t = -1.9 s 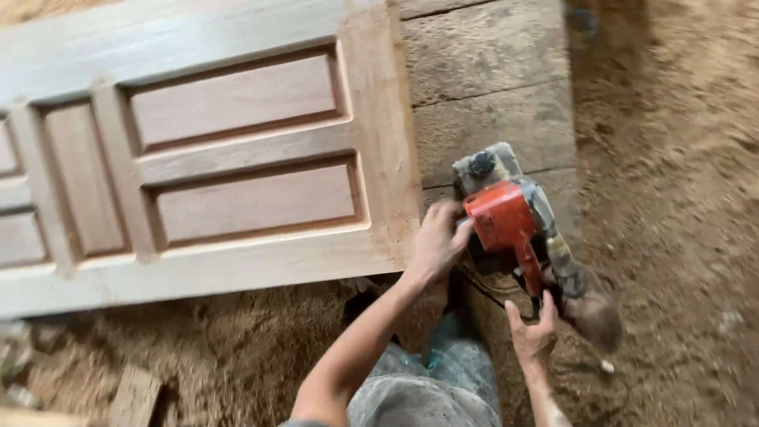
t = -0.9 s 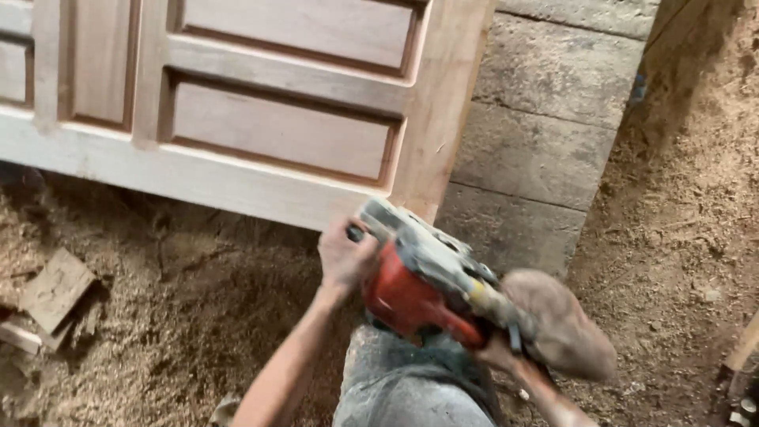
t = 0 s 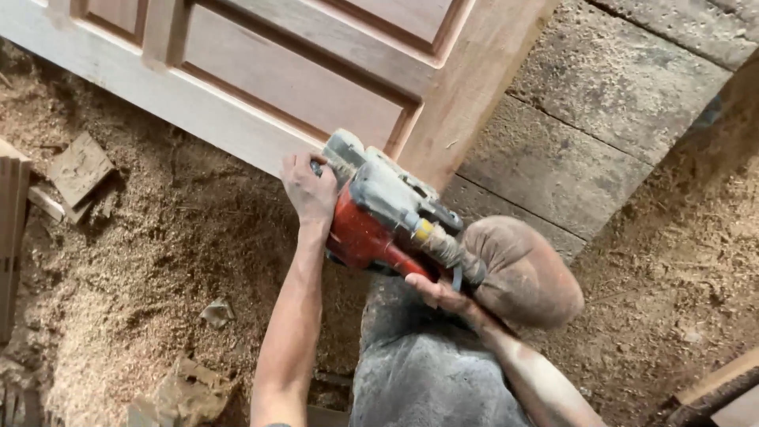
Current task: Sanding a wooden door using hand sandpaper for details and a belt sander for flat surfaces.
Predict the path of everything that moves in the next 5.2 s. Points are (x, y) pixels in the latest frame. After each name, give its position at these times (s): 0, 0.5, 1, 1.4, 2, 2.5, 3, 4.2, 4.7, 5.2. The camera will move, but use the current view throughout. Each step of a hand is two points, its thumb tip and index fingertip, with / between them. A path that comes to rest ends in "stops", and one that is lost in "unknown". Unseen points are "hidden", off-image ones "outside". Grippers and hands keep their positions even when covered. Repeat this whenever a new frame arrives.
red belt sander with dust bag: (397, 225) (447, 158) (525, 76) (565, 15) (507, 96) (442, 188) (418, 199) outside (472, 90) (465, 91)
left hand: (321, 172)/(321, 168) (378, 77)/(382, 77) outside outside outside (392, 96)/(393, 91) (352, 135)/(352, 129) outside outside outside
right hand: (394, 277)/(407, 247) (469, 217)/(464, 203) (534, 148)/(508, 150) (578, 92)/(542, 119) (517, 161)/(503, 177) (468, 240)/(461, 226) (425, 249)/(433, 239) (545, 52)/(517, 93) (478, 157)/(467, 151) (482, 154)/(479, 181)

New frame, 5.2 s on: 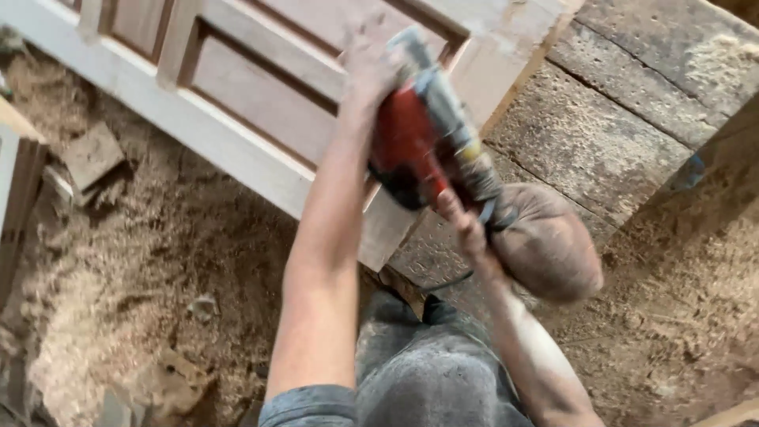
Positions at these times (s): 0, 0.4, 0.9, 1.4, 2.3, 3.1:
red belt sander with dust bag: (433, 142) (515, 66) (474, 91) (412, 178) (402, 261) (485, 130)
left hand: (396, 48)/(384, 16) (354, 262)/(341, 244) (355, 382)/(348, 366) (319, 374)/(309, 361) (314, 363)/(306, 347) (329, 386)/(316, 380)
right hand: (448, 198)/(448, 220) (531, 99)/(503, 127) (491, 115)/(465, 124) (423, 207)/(407, 218) (417, 294)/(410, 310) (510, 145)/(487, 150)

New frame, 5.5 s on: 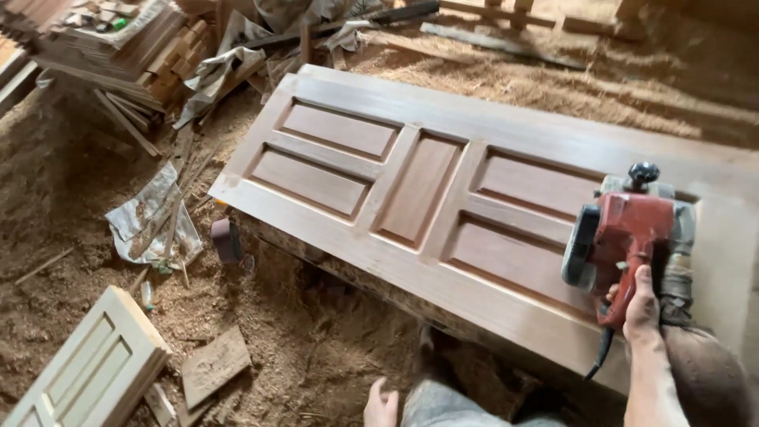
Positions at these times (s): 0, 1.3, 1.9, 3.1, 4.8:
red belt sander with dust bag: (640, 243) (446, 201) (542, 226) (622, 251) (464, 177)
left hand: (391, 380)/(382, 366) (438, 147)/(444, 147) (550, 164)/(558, 163) (642, 186)/(657, 192) (434, 134)/(440, 131)
right hand: (648, 265)/(619, 276) (443, 222)/(447, 225) (531, 257)/(525, 261) (600, 272)/(572, 277) (473, 185)/(464, 202)

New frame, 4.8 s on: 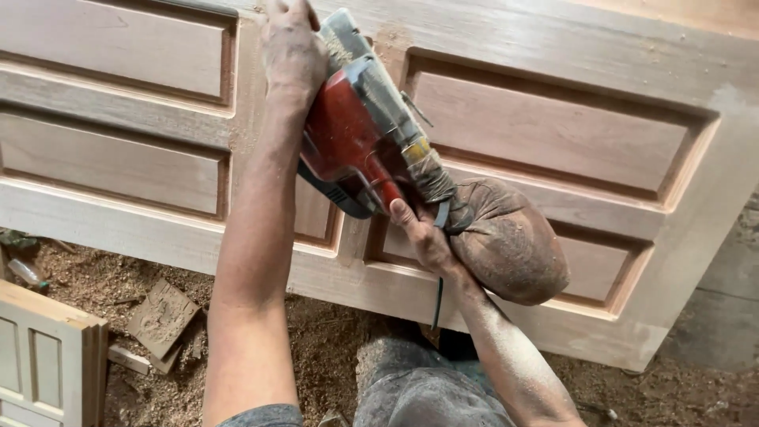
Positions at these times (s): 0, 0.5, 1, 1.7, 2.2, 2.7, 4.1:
red belt sander with dust bag: (377, 142) (406, 51) (389, 124) (372, 246) (357, 275) (385, 176) (683, 74)
right hand: (397, 200)/(387, 191) (421, 113)/(406, 153) (409, 182)/(401, 198) (404, 287)/(396, 270) (375, 320)/(390, 291) (414, 229)/(412, 212) (674, 115)/(627, 132)

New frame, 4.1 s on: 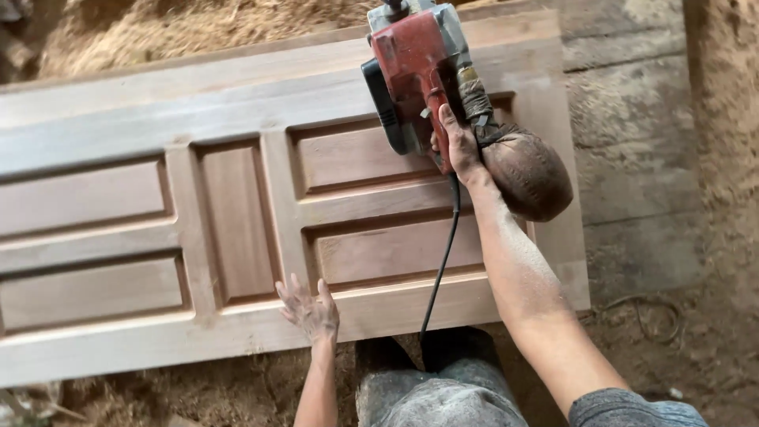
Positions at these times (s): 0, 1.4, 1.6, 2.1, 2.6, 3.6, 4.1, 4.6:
red belt sander with dust bag: (433, 83) (504, 42) (438, 50) (278, 87) (196, 94) (463, 52) (582, 33) (556, 31)
left hand: (323, 281)/(292, 275) (300, 243)/(260, 238) (301, 243)/(261, 238) (300, 244)/(261, 239) (298, 246)/(259, 240) (296, 240)/(259, 237) stops
right hand: (442, 108)/(431, 129) (515, 65)/(493, 82) (448, 73)/(435, 92) (288, 102)/(292, 127) (211, 116)/(231, 137) (477, 78)/(459, 99) (597, 54)/(564, 70) (569, 54)/(539, 65)

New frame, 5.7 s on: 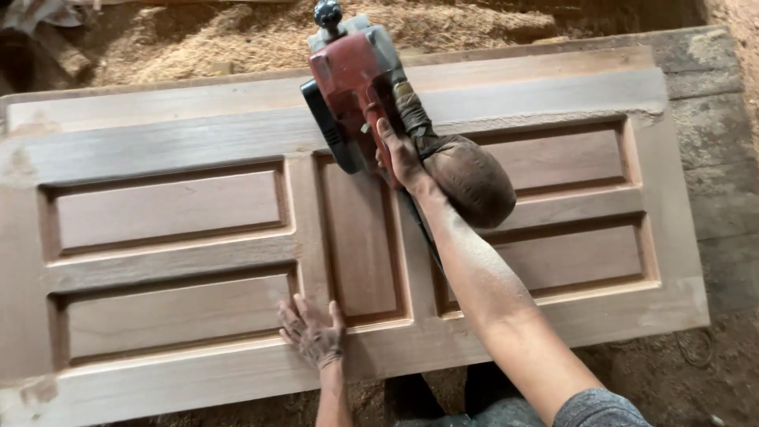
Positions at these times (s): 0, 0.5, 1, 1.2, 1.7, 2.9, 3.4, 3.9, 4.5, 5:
red belt sander with dust bag: (370, 101) (267, 125) (325, 131) (379, 114) (550, 112) (705, 75) (521, 85) (288, 120) (38, 137) outside
left hand: (332, 303)/(294, 295) (333, 305)/(296, 298) (335, 297)/(329, 288) (336, 298)/(300, 289) (444, 244)/(410, 228) (452, 236)/(415, 220) (423, 257)/(389, 231) (35, 341)/outside (33, 335)/outside (60, 331)/outside
right hand: (381, 119)/(376, 149) (280, 144)/(297, 166) (344, 148)/(327, 132) (400, 134)/(398, 159) (564, 134)/(545, 157) (723, 87)/(680, 100) (536, 101)/(513, 113) (293, 129)/(296, 135) (42, 147)/(72, 182) outside

